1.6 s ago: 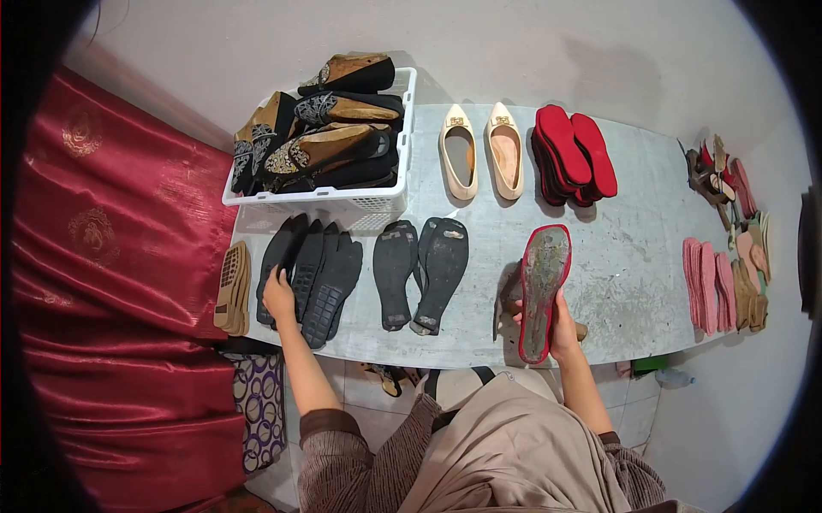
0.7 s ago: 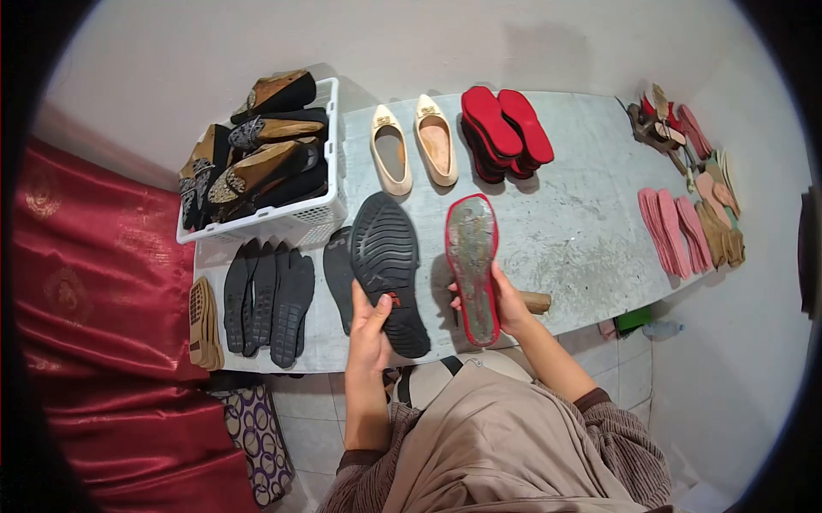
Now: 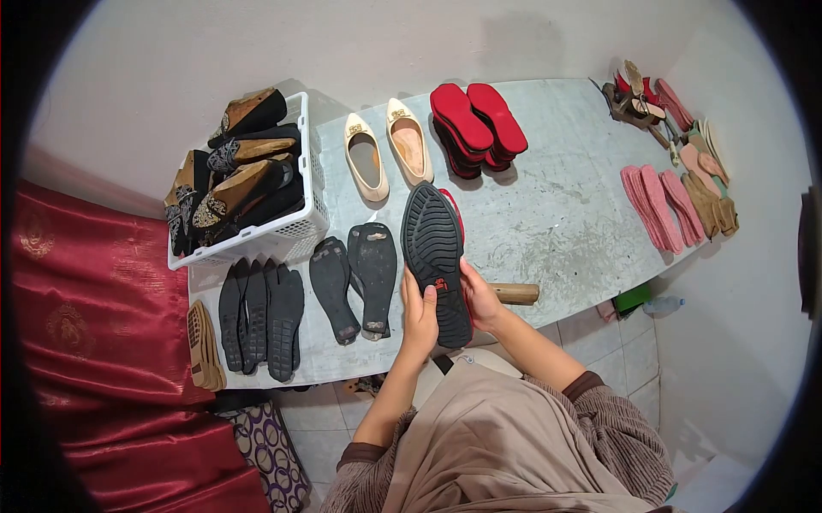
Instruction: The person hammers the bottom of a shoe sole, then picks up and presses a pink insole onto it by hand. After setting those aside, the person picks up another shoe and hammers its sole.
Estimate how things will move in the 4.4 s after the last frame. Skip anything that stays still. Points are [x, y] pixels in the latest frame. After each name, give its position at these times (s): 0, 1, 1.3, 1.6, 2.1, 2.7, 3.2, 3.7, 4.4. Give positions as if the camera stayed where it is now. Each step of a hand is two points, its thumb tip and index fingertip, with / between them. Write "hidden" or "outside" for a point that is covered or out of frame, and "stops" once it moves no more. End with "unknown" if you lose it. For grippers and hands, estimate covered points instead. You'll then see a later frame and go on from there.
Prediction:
black rubber shoe sole with red logo: [435, 263] [417, 256] [422, 257] [417, 261] [406, 270] [401, 271] stops
red-edged insole with gray underside: [453, 256] [409, 256] [420, 255] [417, 259] [415, 269] [409, 269] [403, 272] stops
wooden-handled hammer: [505, 294] [505, 294] [505, 294] [505, 294] [478, 290] [489, 233] [447, 288] [463, 277] [453, 277]
left hand: [430, 285]/[408, 259] [387, 229]/[399, 222] [397, 237]/[401, 224] [398, 242]/[402, 232] [381, 249]/[383, 242] [376, 251]/[381, 245] [381, 255]/[390, 262] stops
right hand: [462, 256]/[428, 264] [435, 311]/[426, 298] [441, 302]/[431, 300] [434, 299]/[431, 303] [478, 295]/[492, 277] [482, 259]/[496, 251] [442, 300]/[454, 278] [451, 284]/[459, 274] [455, 293]/[454, 279]

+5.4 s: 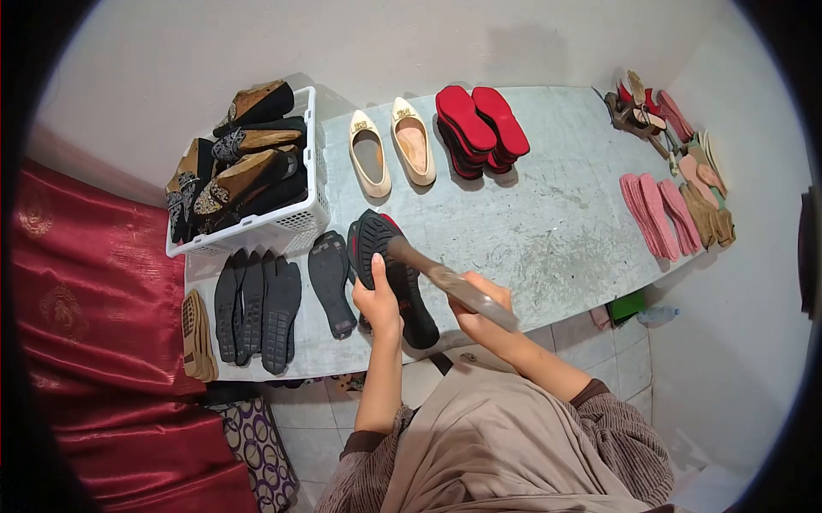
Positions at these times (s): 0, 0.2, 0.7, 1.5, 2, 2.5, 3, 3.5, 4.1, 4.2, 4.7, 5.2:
black rubber shoe sole with red logo: [394, 277] [394, 276] [387, 272] [387, 278] [382, 272] [382, 277] [407, 281] [398, 268] [388, 264] [382, 262] [384, 257] [377, 259]
red-edged insole with gray underside: [396, 274] [395, 273] [390, 270] [389, 276] [385, 270] [388, 275] [415, 281] [400, 265] [391, 261] [384, 259] stops
wooden-handled hammer: [456, 289] [450, 292] [470, 317] [462, 311] [488, 311] [487, 283] [516, 277] [516, 270] [462, 289] [474, 301] [448, 311] [459, 320]
left hand: [374, 255]/[378, 250] [370, 257]/[374, 250] [361, 256]/[366, 247] [359, 258]/[364, 251] [350, 252]/[358, 243] [342, 255]/[356, 248] [371, 248]/[397, 251] [376, 254]/[394, 247] [369, 256]/[363, 241] [363, 260]/[360, 246] [369, 257]/[366, 244] [362, 259]/[359, 248]
right hand: [451, 296]/[452, 287] [451, 301]/[454, 290] [456, 319]/[464, 302] [453, 317]/[459, 303] [468, 314]/[469, 303] [459, 313]/[475, 305] [506, 287]/[516, 276] [496, 287]/[509, 277] [453, 304]/[465, 295] [457, 309]/[467, 301] [448, 322]/[464, 311] [448, 324]/[462, 314]

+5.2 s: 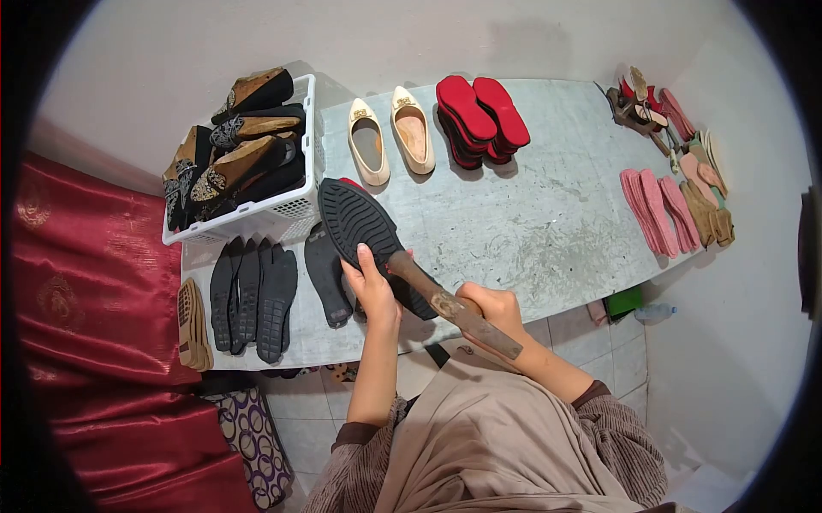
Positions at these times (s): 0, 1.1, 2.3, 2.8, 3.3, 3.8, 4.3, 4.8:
black rubber shoe sole with red logo: [374, 246] [349, 251] [343, 255] [368, 249] [404, 249] [414, 252] [416, 254] [408, 249]
red-edged insole with gray underside: [376, 244] [352, 249] [346, 253] [370, 246] [407, 246] [416, 250] [417, 251] [408, 247]
wooden-handled hammer: [456, 308] [453, 309] [450, 322] [448, 315] [453, 293] [446, 264] [447, 227] [441, 284]
left hand: [358, 246]/[356, 235] [334, 254]/[330, 242] [325, 254]/[321, 243] [356, 254]/[357, 241] [393, 252]/[387, 239] [401, 250]/[395, 237] [406, 248]/[400, 239] [409, 249]/[393, 244]
right hand: [445, 313]/[460, 303] [458, 320]/[463, 310] [447, 332]/[455, 319] [449, 320]/[455, 309] [446, 288]/[466, 288] [443, 269]/[461, 261] [452, 232]/[456, 225] [440, 292]/[448, 276]

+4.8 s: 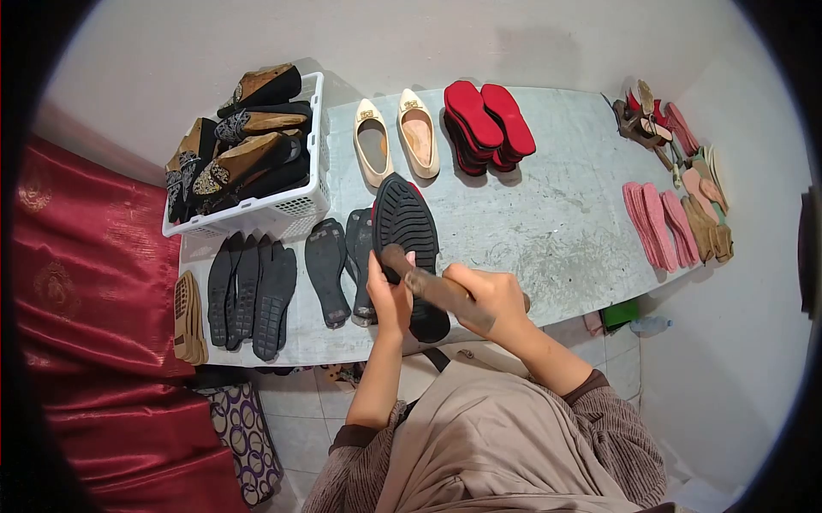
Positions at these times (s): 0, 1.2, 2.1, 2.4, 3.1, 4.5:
black rubber shoe sole with red logo: [411, 254] [403, 258] [372, 261] [357, 262] [373, 261] [412, 261]
red-edged insole with gray underside: [411, 251] [403, 255] [370, 261] [354, 263] [372, 261] [407, 260]
wooden-handled hammer: [443, 291] [442, 286] [456, 332] [461, 337] [454, 321] [454, 264]
left hand: [411, 254]/[395, 248] [365, 263]/[363, 253] [352, 261]/[339, 250] [331, 266]/[319, 256] [351, 259]/[343, 245] [403, 260]/[392, 249]
right hand: [441, 298]/[450, 283] [439, 296]/[454, 286] [455, 339]/[462, 327] [461, 346]/[468, 335] [464, 329]/[465, 318] [469, 267]/[466, 259]

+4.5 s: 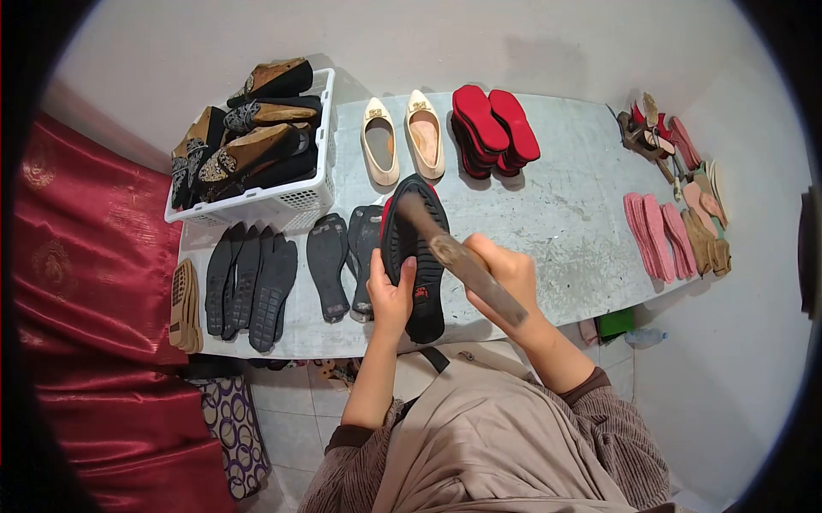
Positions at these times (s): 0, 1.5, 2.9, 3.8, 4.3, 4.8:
black rubber shoe sole with red logo: [416, 256] [394, 256] [385, 252] [420, 259] stops
red-edged insole with gray underside: [411, 255] [392, 255] [388, 251] [419, 259] stops
wooden-handled hammer: [459, 259] [441, 296] [468, 337] [464, 238] [474, 265] [486, 257]
left hand: [408, 254]/[396, 243] [371, 250]/[350, 243] [365, 249]/[354, 238] [404, 249]/[396, 237] [411, 253]/[400, 245] [412, 255]/[402, 248]
right hand: [473, 263]/[471, 255] [441, 300]/[455, 288] [476, 336]/[479, 329] [470, 253]/[472, 243] [463, 264]/[469, 254] [470, 261]/[474, 250]

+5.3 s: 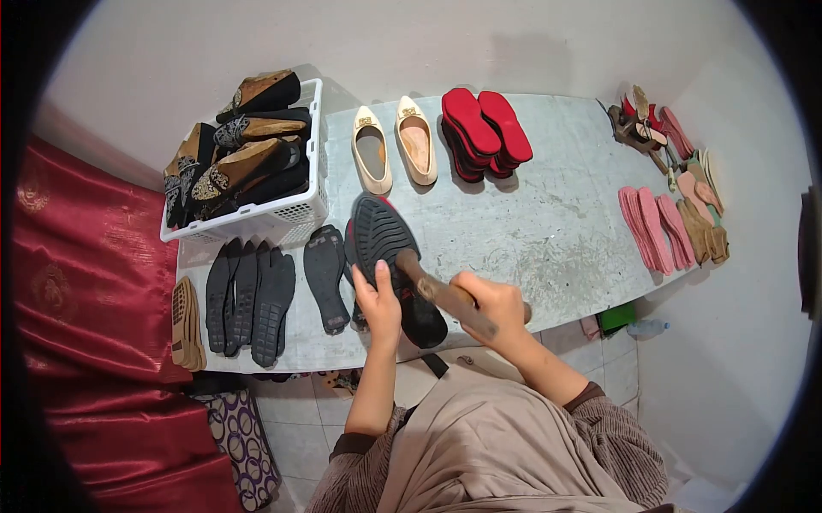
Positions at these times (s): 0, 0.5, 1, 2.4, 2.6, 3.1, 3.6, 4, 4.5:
black rubber shoe sole with red logo: [396, 268] [381, 265] [388, 265] [405, 265] [399, 268] [368, 269] [362, 275] [374, 275] [378, 276]
red-edged insole with gray underside: [393, 267] [378, 264] [389, 263] [403, 264] [402, 265] [370, 267] [365, 273] [376, 273] [380, 273]
wooden-handled hammer: [450, 296] [452, 333] [466, 315] [459, 250] [444, 254] [443, 332] [511, 280] [500, 284] [507, 293]
left hand: [384, 261]/[364, 253] [361, 265]/[345, 258] [370, 270]/[357, 256] [395, 263]/[382, 256] [382, 262]/[375, 252] [348, 266]/[344, 255] [335, 274]/[334, 262] [350, 269]/[351, 256] [350, 269]/[354, 257]
right hand: [453, 299]/[458, 291] [457, 339]/[461, 330] [449, 324]/[456, 316] [449, 255]/[450, 239] [449, 262]/[446, 255] [447, 331]/[451, 324] [504, 276]/[511, 275] [493, 285]/[502, 276] [444, 331]/[427, 324]

